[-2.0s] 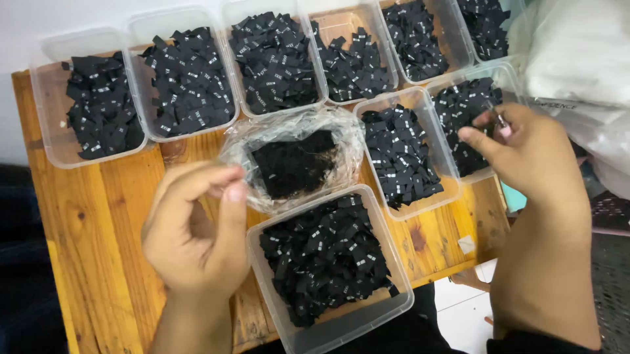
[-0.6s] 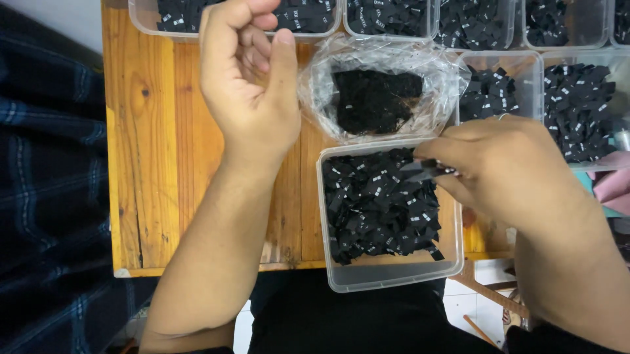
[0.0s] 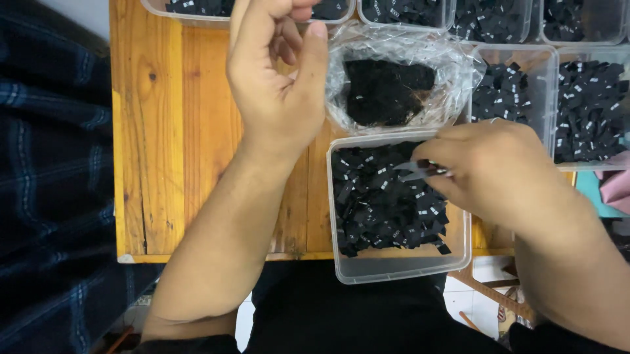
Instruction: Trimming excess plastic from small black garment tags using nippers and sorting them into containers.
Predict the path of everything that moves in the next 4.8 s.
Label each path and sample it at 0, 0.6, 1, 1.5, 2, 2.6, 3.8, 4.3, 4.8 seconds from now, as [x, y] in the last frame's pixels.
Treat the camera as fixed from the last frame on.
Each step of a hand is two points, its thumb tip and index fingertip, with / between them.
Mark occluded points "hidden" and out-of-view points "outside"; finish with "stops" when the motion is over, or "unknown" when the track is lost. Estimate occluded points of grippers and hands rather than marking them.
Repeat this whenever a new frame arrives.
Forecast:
pink-handled thread nippers: [429, 170] [490, 159] [493, 158] [489, 160] [487, 169] [505, 153] [503, 151] [527, 148] [513, 147]
small black garment tag: hidden [436, 161] [437, 163] [439, 121] [431, 115] [438, 141] [436, 143] [448, 139] [451, 142]
left hand: [313, 25]/[314, 9] [436, 172]/[449, 156] [432, 162]/[447, 152] [435, 131]/[438, 123] [430, 127]/[430, 112] [444, 155]/[446, 116] [437, 155]/[446, 115] [440, 151]/[452, 130] [455, 179]/[455, 137]
right hand: [435, 174]/[424, 163] [441, 170]/[444, 172] [441, 170]/[442, 165] [438, 129]/[449, 122] [448, 142]/[439, 120] [444, 145]/[447, 140] [444, 139]/[447, 134] [476, 136]/[473, 135] [464, 131]/[467, 133]

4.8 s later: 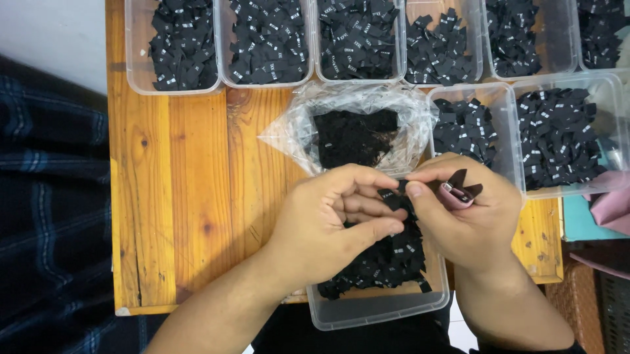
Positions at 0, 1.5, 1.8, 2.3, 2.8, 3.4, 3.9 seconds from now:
pink-handled thread nippers: [457, 193] [449, 193] [450, 195] [455, 194] [449, 213] [447, 208] [449, 204]
small black garment tag: [398, 192] [386, 192] [385, 195] [381, 191] [367, 185] [388, 207] [391, 204]
left hand: [401, 229]/[397, 189] [387, 205]/[392, 182] [382, 203]/[386, 176] [371, 200]/[380, 164] [358, 194]/[365, 149] [383, 214]/[385, 155] [390, 215]/[389, 172]
right hand: [412, 179]/[414, 181] [397, 195]/[402, 192] [398, 199]/[401, 198] [400, 195]/[403, 184] [391, 221]/[396, 214] [392, 215]/[393, 197] [401, 206]/[400, 201]

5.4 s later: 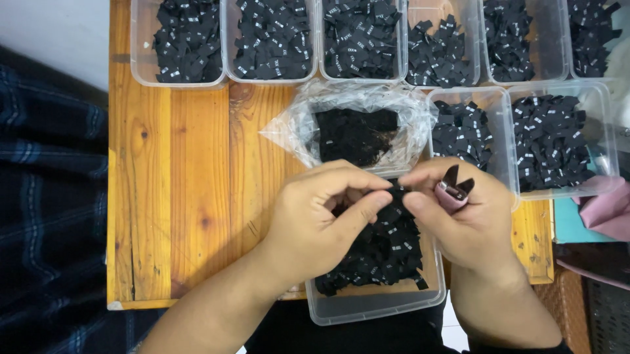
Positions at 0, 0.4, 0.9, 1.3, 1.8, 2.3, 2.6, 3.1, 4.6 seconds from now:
pink-handled thread nippers: [452, 192] [420, 196] [447, 193] [445, 196] [451, 191] [414, 189] [408, 196] [407, 201] [405, 202]
small black garment tag: [397, 192] [372, 178] [394, 195] [399, 202] [400, 202] [374, 184] [378, 191] [381, 199] [377, 198]
left hand: [387, 196]/[390, 187] [368, 180]/[371, 174] [392, 202]/[394, 190] [396, 207]/[395, 202] [393, 210]/[393, 203] [370, 190]/[372, 188] [374, 196]/[376, 196] [376, 200]/[379, 200] [374, 198]/[380, 194]
right hand: [408, 193]/[407, 180] [424, 201]/[386, 188] [403, 196]/[402, 191] [405, 201]/[408, 201] [424, 201]/[411, 186] [404, 198]/[391, 178] [398, 206]/[385, 180] [399, 209]/[383, 183] [393, 213]/[382, 184]

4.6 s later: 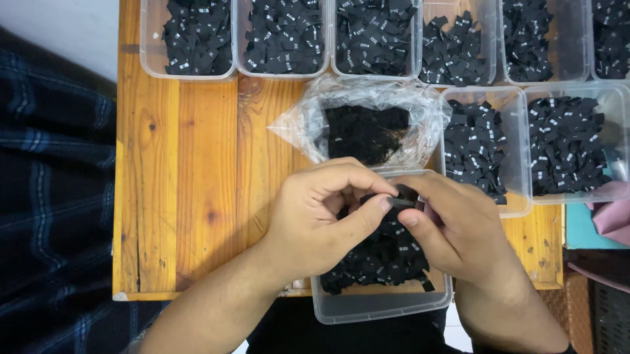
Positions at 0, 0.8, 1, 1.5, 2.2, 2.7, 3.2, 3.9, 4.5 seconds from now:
pink-handled thread nippers: [417, 204] [414, 204] [420, 193] [425, 186] [410, 193] [409, 193] [414, 186] [450, 191] [450, 201]
small black garment tag: [391, 199] [388, 198] [398, 196] [383, 174] [388, 182] [389, 182] [389, 179] [400, 190] [401, 196]
left hand: [388, 199]/[395, 194] [391, 199]/[396, 195] [389, 200]/[396, 188] [385, 187]/[388, 167] [385, 190]/[392, 177] [388, 190]/[391, 179] [383, 185]/[393, 175] [389, 195]/[402, 174] [391, 199]/[394, 187]
right hand: [405, 214]/[394, 184] [407, 213]/[398, 197] [417, 199]/[400, 186] [428, 198]/[406, 171] [408, 203]/[395, 175] [408, 202]/[394, 177] [417, 197]/[399, 171] [421, 184]/[411, 168] [413, 198]/[414, 196]

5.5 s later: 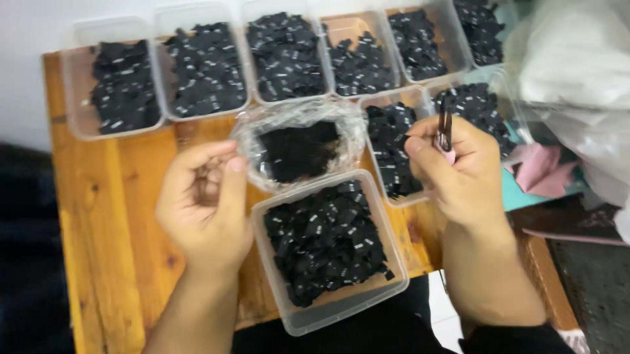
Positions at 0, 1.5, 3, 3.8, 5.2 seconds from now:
pink-handled thread nippers: [445, 138] [373, 175] [322, 199] [326, 184] [336, 175]
left hand: [234, 157]/[228, 148] [217, 155]/[213, 146] [314, 225]/[315, 215] [316, 221]/[317, 210] [321, 217]/[312, 195]
right hand: [410, 139]/[413, 143] [351, 185]/[357, 200] [346, 174]/[362, 180] [346, 156]/[351, 160] [347, 160]/[349, 140]

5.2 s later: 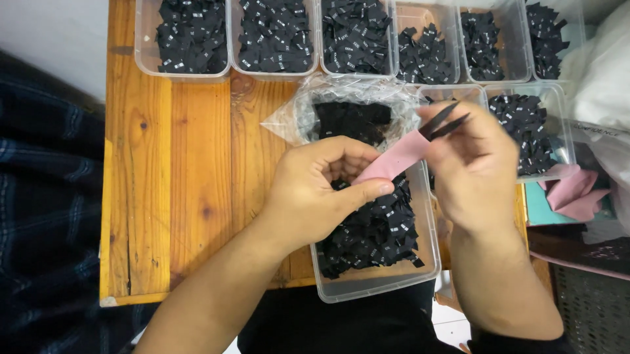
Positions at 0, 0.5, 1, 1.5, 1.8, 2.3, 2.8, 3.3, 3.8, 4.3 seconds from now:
pink-handled thread nippers: [411, 148] [449, 164] [405, 190] [403, 198] [447, 176] [450, 183] [444, 188] [447, 179] stops
left hand: [392, 186]/[385, 163] [338, 139]/[339, 136] [298, 115]/[293, 105] [307, 123]/[302, 115] [365, 168]/[367, 160] [382, 215]/[395, 192] [385, 194]/[392, 190] [381, 178]/[379, 171] [385, 187]/[392, 178] [382, 180]/[386, 170]
right hand: [423, 135]/[426, 117] [437, 170]/[420, 169] [420, 195]/[425, 188] [429, 198]/[428, 202] [401, 189]/[406, 186] [401, 193]/[403, 191] [395, 197]/[398, 197] [395, 190]/[399, 180] [398, 187]/[405, 190] [404, 175]/[402, 175]

